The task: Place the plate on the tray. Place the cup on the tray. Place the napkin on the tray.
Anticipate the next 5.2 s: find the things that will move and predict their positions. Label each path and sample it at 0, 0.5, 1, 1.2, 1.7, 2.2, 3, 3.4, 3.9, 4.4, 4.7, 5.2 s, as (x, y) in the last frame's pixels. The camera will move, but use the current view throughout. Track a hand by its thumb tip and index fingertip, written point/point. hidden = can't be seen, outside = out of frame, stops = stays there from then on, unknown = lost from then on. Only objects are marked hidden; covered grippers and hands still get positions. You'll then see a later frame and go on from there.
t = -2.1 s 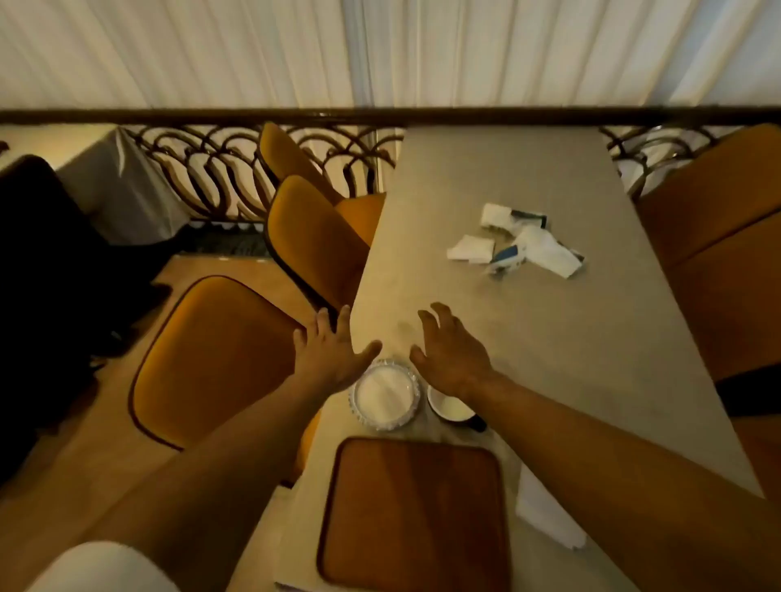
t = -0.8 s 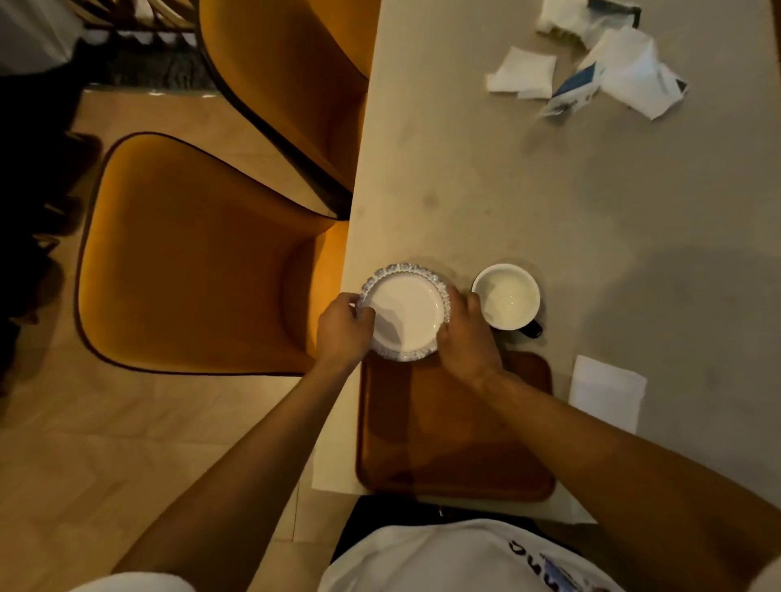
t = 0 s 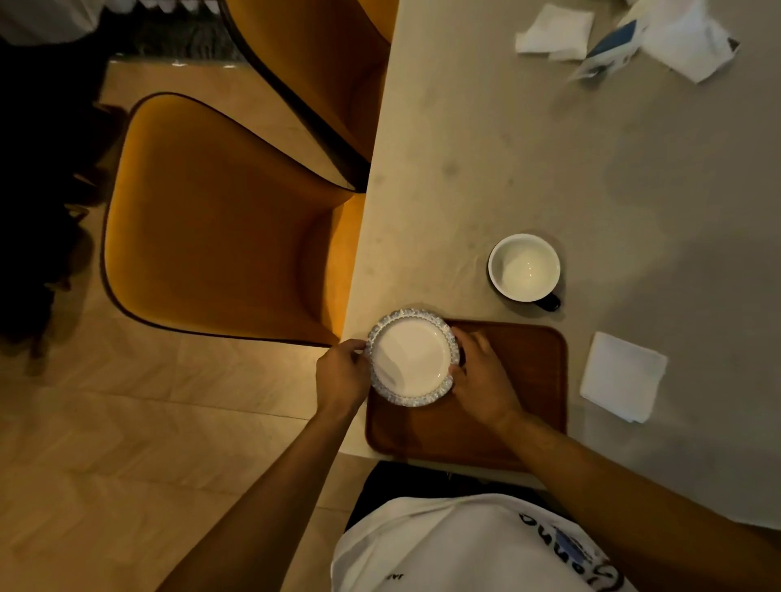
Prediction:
black cup with white interior: (525, 269) (525, 269) (525, 269) (523, 267) (525, 287) (527, 354) (534, 350) stops
folded white napkin: (624, 376) (624, 376) (624, 376) (624, 376) (624, 376) (624, 376) (624, 376) (624, 376) (624, 376) (624, 376) (620, 374) (632, 402)
left hand: (363, 352)/(364, 342) (365, 352)/(367, 343) (419, 294)/(414, 293) (491, 257)/(482, 250) (496, 277)/(498, 268) (497, 356)/(493, 341) (504, 354)/(498, 339) (503, 354)/(497, 339) (507, 333)/(499, 339) (617, 407)/(612, 389) (626, 382)/(595, 370) (643, 423)/(628, 406)
right hand: (453, 365)/(453, 327) (454, 365)/(453, 326) (528, 311)/(554, 303) (543, 288)/(564, 278) (550, 310)/(552, 278) (562, 372)/(553, 329) (568, 360)/(559, 324) (571, 360)/(562, 326) (583, 356)/(584, 335) (662, 411)/(671, 401) (650, 411)/(642, 400) (660, 426)/(645, 421)

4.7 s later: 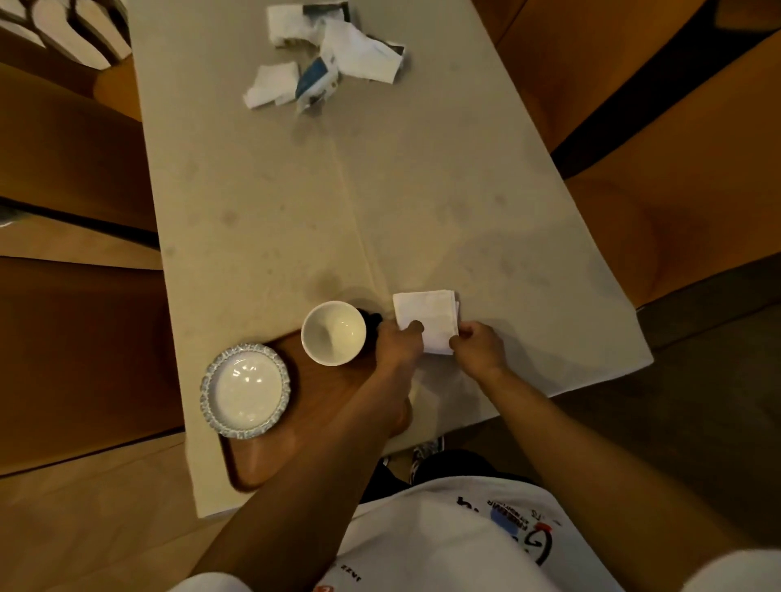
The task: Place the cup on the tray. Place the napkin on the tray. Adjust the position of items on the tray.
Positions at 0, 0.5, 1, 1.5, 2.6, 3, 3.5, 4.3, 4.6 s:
folded white napkin: (427, 320) (436, 338) (372, 401) (346, 402) (354, 411) (350, 411) (347, 412) (340, 419) (342, 411)
left hand: (417, 324)/(402, 326) (432, 351)/(427, 342) (348, 416)/(348, 404) (332, 440)/(313, 407) (333, 436)/(320, 387) (343, 449)/(329, 392) (339, 449)/(328, 398) (309, 459)/(294, 419) (228, 447)/(218, 423)
right hand: (452, 338)/(451, 332) (456, 346)/(450, 348) (392, 396)/(385, 385) (375, 407)/(373, 394) (377, 423)/(368, 362) (382, 432)/(366, 378) (377, 430)/(358, 381) (346, 424)/(340, 393) (294, 407)/(290, 365)

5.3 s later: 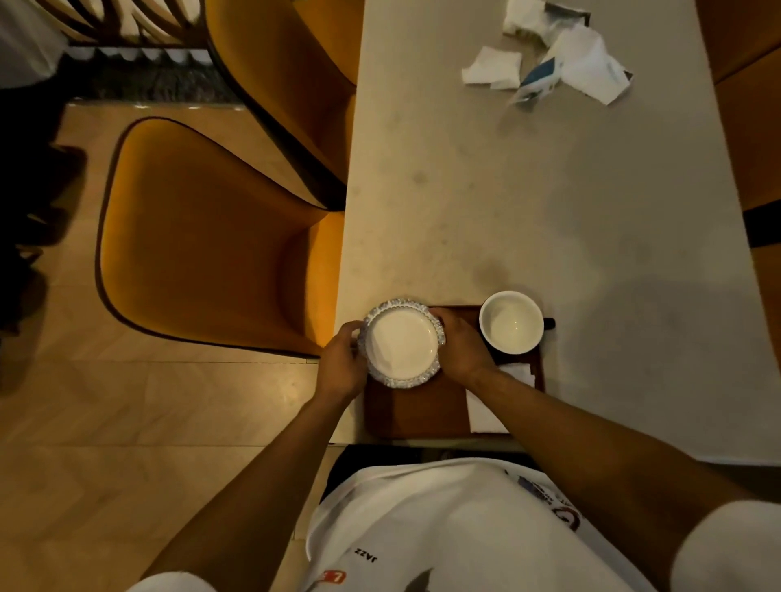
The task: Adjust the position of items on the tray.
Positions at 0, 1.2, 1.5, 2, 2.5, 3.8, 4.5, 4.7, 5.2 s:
white plate with patterned rim: (402, 343) (404, 381) (404, 392) (403, 401) (405, 403) (424, 399) stops
black cup with white interior: (511, 322) (511, 322) (511, 322) (511, 322) (511, 322) (501, 323) (457, 324) stops
left hand: (366, 347)/(365, 326) (368, 385)/(365, 360) (369, 394)/(366, 370) (373, 406)/(367, 379) (373, 404)/(369, 383) (476, 321)/(477, 306) (434, 325)/(430, 308) (430, 326)/(427, 309) (437, 326)/(418, 312)
right hand: (433, 340)/(427, 314) (441, 383)/(434, 349) (441, 392)/(434, 358) (434, 399)/(435, 366) (434, 400)/(432, 367) (538, 331)/(525, 307) (494, 328)/(484, 308) (490, 329)/(482, 309) (498, 330)/(490, 305)

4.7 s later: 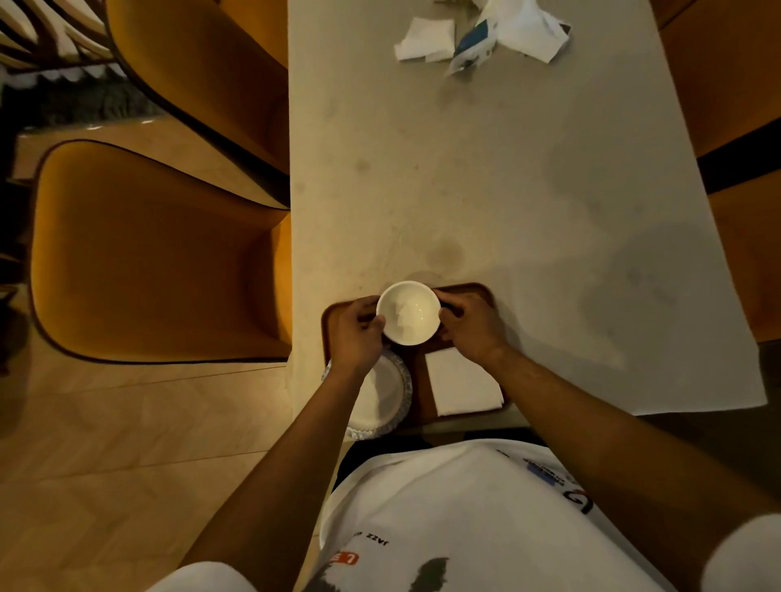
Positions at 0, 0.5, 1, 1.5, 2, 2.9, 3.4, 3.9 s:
folded white napkin: (464, 381) (464, 381) (469, 374) (467, 374) (471, 366) stops
left hand: (381, 315)/(377, 299) (384, 315)/(368, 303) (468, 409)/(462, 373) (478, 413)/(461, 373) (476, 399)/(463, 365) (473, 405)/(464, 363) (470, 407)/(463, 364) (466, 413)/(459, 367)
right hand: (441, 310)/(433, 291) (449, 311)/(440, 286) (489, 373)/(472, 341) (492, 374)/(459, 341) (487, 376)/(476, 338) (481, 383)/(491, 346) (501, 368)/(492, 351) (499, 366)/(496, 360)

